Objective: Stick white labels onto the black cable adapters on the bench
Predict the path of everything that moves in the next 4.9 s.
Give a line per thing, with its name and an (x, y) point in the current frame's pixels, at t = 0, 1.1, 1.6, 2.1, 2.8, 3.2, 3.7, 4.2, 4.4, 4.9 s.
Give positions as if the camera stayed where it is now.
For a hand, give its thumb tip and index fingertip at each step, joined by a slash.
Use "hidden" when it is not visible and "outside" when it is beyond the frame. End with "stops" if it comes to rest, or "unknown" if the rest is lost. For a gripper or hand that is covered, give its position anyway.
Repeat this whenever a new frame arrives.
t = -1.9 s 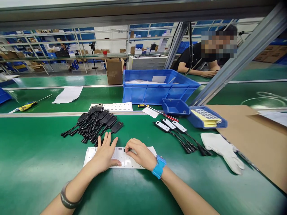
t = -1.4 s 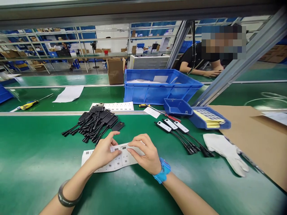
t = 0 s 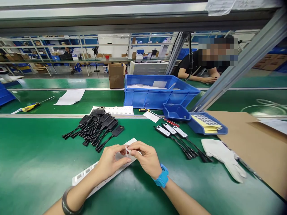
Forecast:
white label backing sheet: (106, 170) (105, 165) (105, 165) (105, 165) (105, 165) (105, 165) (105, 165) (111, 168) (120, 163) (123, 156)
black cable adapter: (117, 131) (126, 143) (131, 155) (133, 157) (133, 157) (128, 152) (126, 151) (159, 132) stops
white label: (127, 151) (142, 141) (135, 153) (134, 157) (135, 158) (128, 152) (126, 151) (159, 132) stops
left hand: (132, 160)/(132, 155) (129, 160)/(130, 145) (137, 167)/(135, 149) (137, 165)/(136, 150) (138, 167)/(138, 151) (127, 150)/(133, 149) (126, 149)/(127, 143) (112, 197)/(118, 181) (113, 191)/(123, 176) (120, 182)/(127, 165)
right hand: (129, 150)/(128, 150) (150, 135)/(149, 137) (137, 144)/(140, 146) (135, 147)/(138, 149) (135, 148)/(138, 149) (125, 160)/(127, 140) (126, 154)/(126, 137) (132, 148)/(126, 144) (124, 157)/(119, 154) (126, 155)/(127, 148)

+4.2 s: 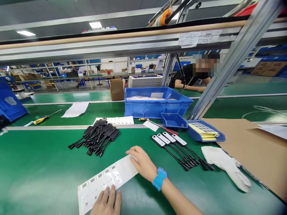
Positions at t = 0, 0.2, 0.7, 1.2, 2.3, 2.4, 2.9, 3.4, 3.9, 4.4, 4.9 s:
white label backing sheet: (114, 176) (122, 171) (125, 164) (125, 164) (125, 159) stops
black cable adapter: hidden hidden hidden hidden (117, 134) (118, 141) (130, 157) (132, 159) (133, 160) (133, 160) (128, 156)
white label: hidden hidden (128, 162) (128, 162) (140, 145) (141, 146) (135, 157) (134, 161) (135, 161) (134, 161) (128, 156)
left hand: (116, 209)/(122, 191) (116, 204)/(125, 186) (123, 194)/(129, 175) (124, 191)/(130, 176) (119, 139)/(116, 138) (124, 145)/(121, 147) (136, 173)/(134, 154) (137, 172)/(136, 156) (139, 170)/(136, 156) (139, 169)/(138, 159) (126, 153)/(132, 151)
right hand: (134, 157)/(128, 153) (126, 166)/(122, 163) (128, 164)/(129, 157) (128, 160)/(129, 155) (146, 142)/(146, 143) (148, 143)/(147, 144) (136, 151)/(138, 151) (133, 154)/(136, 155) (134, 155)/(137, 156) (135, 154)/(138, 148) (127, 166)/(127, 146)

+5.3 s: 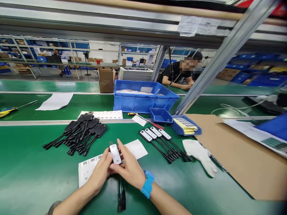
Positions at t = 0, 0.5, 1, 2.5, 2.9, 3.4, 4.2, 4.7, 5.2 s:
white label backing sheet: (110, 161) (118, 160) (118, 160) (124, 162) stops
black cable adapter: (115, 154) (142, 139) stops
black cable adapter: hidden hidden hidden (88, 117) (110, 150) (119, 161) (121, 162) (121, 162) (114, 157)
white label: (115, 154) (142, 139) stops
white label: hidden hidden (114, 158) (123, 146) (125, 152) (120, 162) (122, 163) (122, 163) (114, 157)
left hand: (113, 152)/(116, 146) (108, 184)/(122, 173) (105, 171)/(112, 169) (91, 119)/(87, 112) (114, 155)/(111, 151) (120, 175)/(120, 157) (124, 170)/(122, 160) (123, 171)/(121, 162) (111, 156)/(115, 156)
right hand: (115, 161)/(116, 141) (133, 144)/(128, 138) (116, 154)/(115, 152) (132, 139)/(129, 140) (129, 142)/(128, 145) (123, 152)/(122, 154) (125, 153)/(124, 156) (124, 152)/(125, 145) (111, 171)/(112, 148)

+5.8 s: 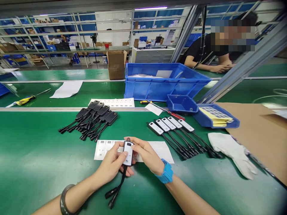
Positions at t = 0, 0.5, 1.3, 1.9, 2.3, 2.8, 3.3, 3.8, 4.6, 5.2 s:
black cable adapter: (128, 153) (129, 156) (126, 145) (165, 125) stops
black cable adapter: hidden hidden hidden hidden hidden (108, 118) (112, 131) (129, 148) (131, 151) (130, 151)
white label: (128, 153) (129, 156) (126, 145) (165, 125) stops
white label: (115, 152) (115, 152) (115, 152) (115, 152) (115, 152) (128, 136) (136, 136) (131, 148) (132, 151) (130, 152)
left hand: (128, 149)/(129, 147) (131, 153)/(130, 151) (123, 146)/(127, 140) (108, 158)/(112, 138) (109, 159)/(112, 136) (108, 125)/(104, 119) (118, 137)/(119, 134) (131, 161)/(130, 143) (133, 159)/(132, 146) (131, 159)/(131, 147)
right hand: (130, 146)/(124, 140) (131, 148)/(129, 150) (125, 153)/(126, 132) (139, 134)/(136, 131) (119, 148)/(118, 149) (138, 133)/(137, 134) (145, 130)/(144, 133) (133, 139)/(135, 141) (133, 141)/(135, 143) (130, 142)/(135, 134)

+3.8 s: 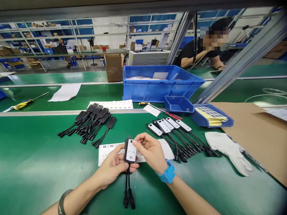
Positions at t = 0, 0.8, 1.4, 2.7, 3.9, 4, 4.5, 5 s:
white label backing sheet: (137, 152) (137, 152) (137, 152) (135, 153) (137, 161) stops
black cable adapter: (129, 150) (131, 153) (130, 154) (156, 125) stops
black cable adapter: (111, 122) (111, 122) (111, 122) (111, 122) (103, 120) (102, 126) (117, 142) (128, 151)
white label: (131, 150) (133, 153) (131, 154) (156, 125) stops
white label: (111, 149) (111, 149) (111, 149) (111, 149) (114, 158) (113, 161) (131, 145) (129, 151)
left hand: (132, 163)/(130, 145) (133, 161)/(132, 148) (131, 161)/(131, 149) (106, 160)/(107, 137) (109, 125)/(108, 124) (104, 125)/(107, 127) (121, 153)/(120, 136) (130, 162)/(129, 146)
right hand: (133, 141)/(135, 143) (133, 143)/(135, 145) (130, 144)/(135, 136) (125, 146)/(121, 140) (116, 157)/(115, 153) (115, 155)/(116, 155) (138, 137)/(138, 140) (131, 142)/(132, 143)

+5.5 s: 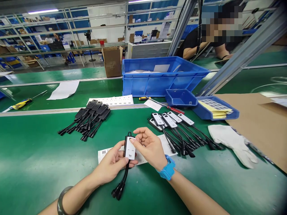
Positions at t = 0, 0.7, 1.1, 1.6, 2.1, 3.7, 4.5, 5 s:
white label backing sheet: (138, 155) (138, 155) (138, 155) (138, 155) (140, 163) hidden hidden hidden
black cable adapter: (130, 148) (128, 150) (121, 147) (140, 122) (172, 121) hidden hidden hidden
black cable adapter: hidden hidden hidden hidden hidden hidden (94, 109) (118, 140)
white label: (130, 148) (129, 150) (121, 147) (140, 122) (172, 121) hidden hidden hidden
white label: (106, 160) (106, 160) (106, 160) (106, 160) (106, 160) (123, 131) (129, 131) (132, 137)
left hand: (132, 157)/(131, 143) (127, 153)/(130, 146) (122, 144)/(123, 136) (118, 151)/(118, 132) (104, 173)/(102, 160) (106, 108)/(102, 105) (97, 112)/(93, 106) (125, 147)/(123, 137)
right hand: (132, 139)/(135, 134) (127, 143)/(130, 134) (124, 145)/(120, 133) (140, 129)/(139, 117) (113, 156)/(110, 151) (130, 129)/(129, 131) (139, 127)/(136, 130) (139, 130)/(139, 134)

